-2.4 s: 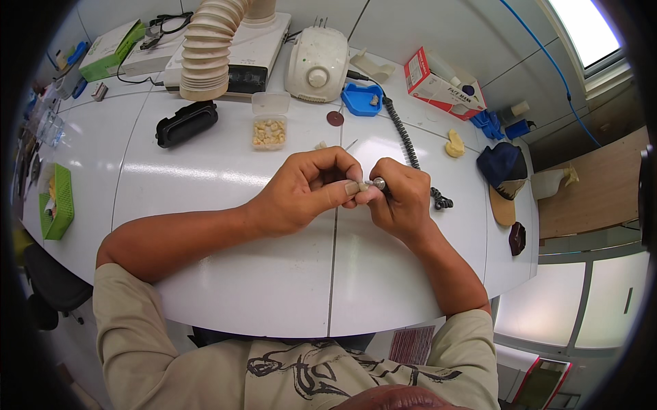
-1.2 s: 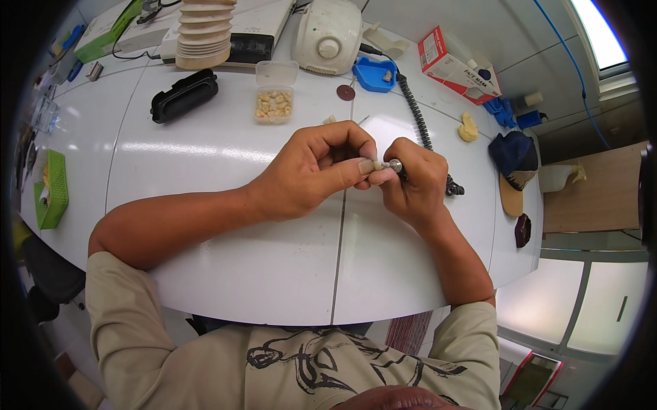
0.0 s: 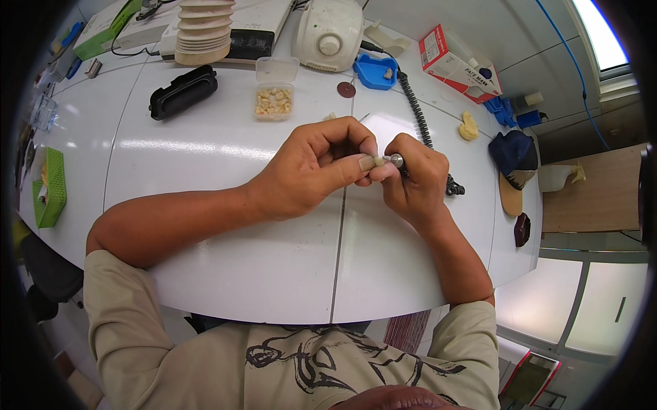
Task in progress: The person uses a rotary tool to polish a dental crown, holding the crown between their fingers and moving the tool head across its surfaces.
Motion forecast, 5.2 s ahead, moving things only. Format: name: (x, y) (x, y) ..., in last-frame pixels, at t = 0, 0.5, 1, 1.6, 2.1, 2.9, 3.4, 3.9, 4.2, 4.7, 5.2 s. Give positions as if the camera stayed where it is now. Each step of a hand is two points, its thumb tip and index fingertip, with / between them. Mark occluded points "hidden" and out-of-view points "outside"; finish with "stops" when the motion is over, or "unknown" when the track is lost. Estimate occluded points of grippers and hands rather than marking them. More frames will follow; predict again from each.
small ivory dental crown: (378, 161) (377, 162) (378, 157) (361, 159) (356, 142) (359, 154) (358, 154) (358, 146) (358, 150) (365, 158) (366, 160)
rotary handpiece with coiled cord: (397, 161) (397, 162) (406, 158) (399, 158) (397, 151) (388, 149) (388, 151) (391, 145) (388, 154) stops
left hand: (369, 164)/(372, 161) (370, 164)/(371, 159) (366, 157)/(370, 150) (350, 163)/(353, 156) (354, 145)/(359, 135) (355, 161)/(356, 152) (358, 166)/(357, 152) (356, 157)/(357, 143) (354, 160)/(353, 147) (355, 163)/(355, 154) (352, 170)/(357, 160)
right hand: (357, 167)/(394, 163) (356, 170)/(394, 164) (358, 169)/(402, 158) (355, 165)/(402, 160) (361, 157)/(399, 154) (360, 152)/(390, 143) (364, 155)/(390, 144) (377, 145)/(394, 147) (363, 158)/(395, 159) (353, 169)/(393, 162) unknown

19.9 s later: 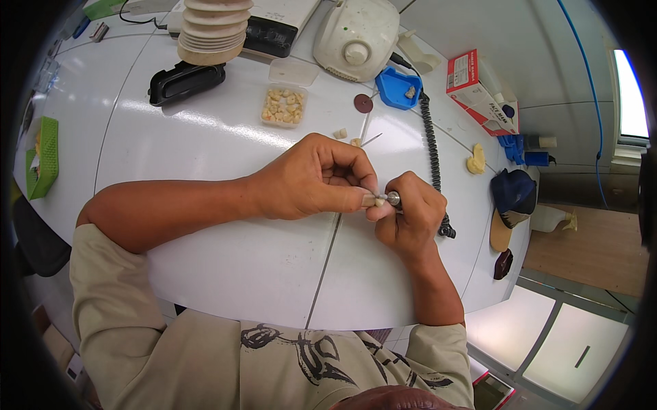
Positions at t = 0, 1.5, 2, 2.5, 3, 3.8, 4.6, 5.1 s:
small ivory dental crown: (379, 202) (379, 200) (379, 199) (380, 200) (379, 201) (372, 175) (365, 163) (371, 167)
rotary handpiece with coiled cord: hidden (395, 200) (395, 197) (397, 198) (397, 200) (416, 179) (395, 200) (392, 206)
left hand: (363, 204)/(370, 197) (365, 203)/(369, 196) (364, 204)/(370, 195) (363, 203)/(369, 194) (364, 205)/(370, 196) (363, 179)/(361, 173) (357, 171)/(361, 157) (361, 173)/(364, 162)

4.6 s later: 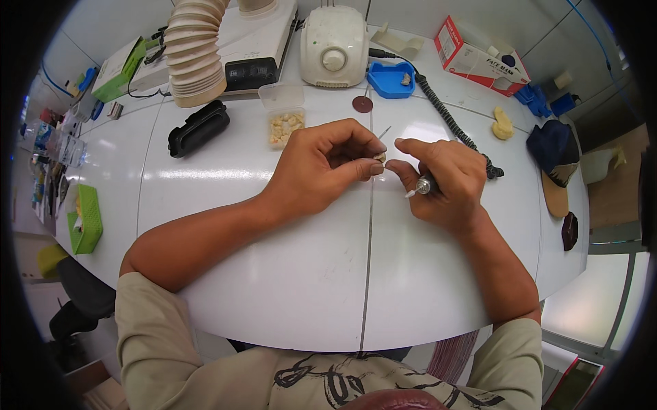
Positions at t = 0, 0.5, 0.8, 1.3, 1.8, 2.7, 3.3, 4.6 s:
rotary handpiece with coiled cord: (424, 186) (422, 192) (422, 194) (424, 193) (424, 194) (423, 189) (417, 174) (407, 165)
right hand: (398, 163)/(406, 146) (400, 164)/(401, 153) (410, 170)/(400, 155) (400, 165)/(402, 150) (406, 168)/(404, 158) (402, 171)/(414, 164) (390, 168)/(415, 164) (375, 177)/(418, 169)

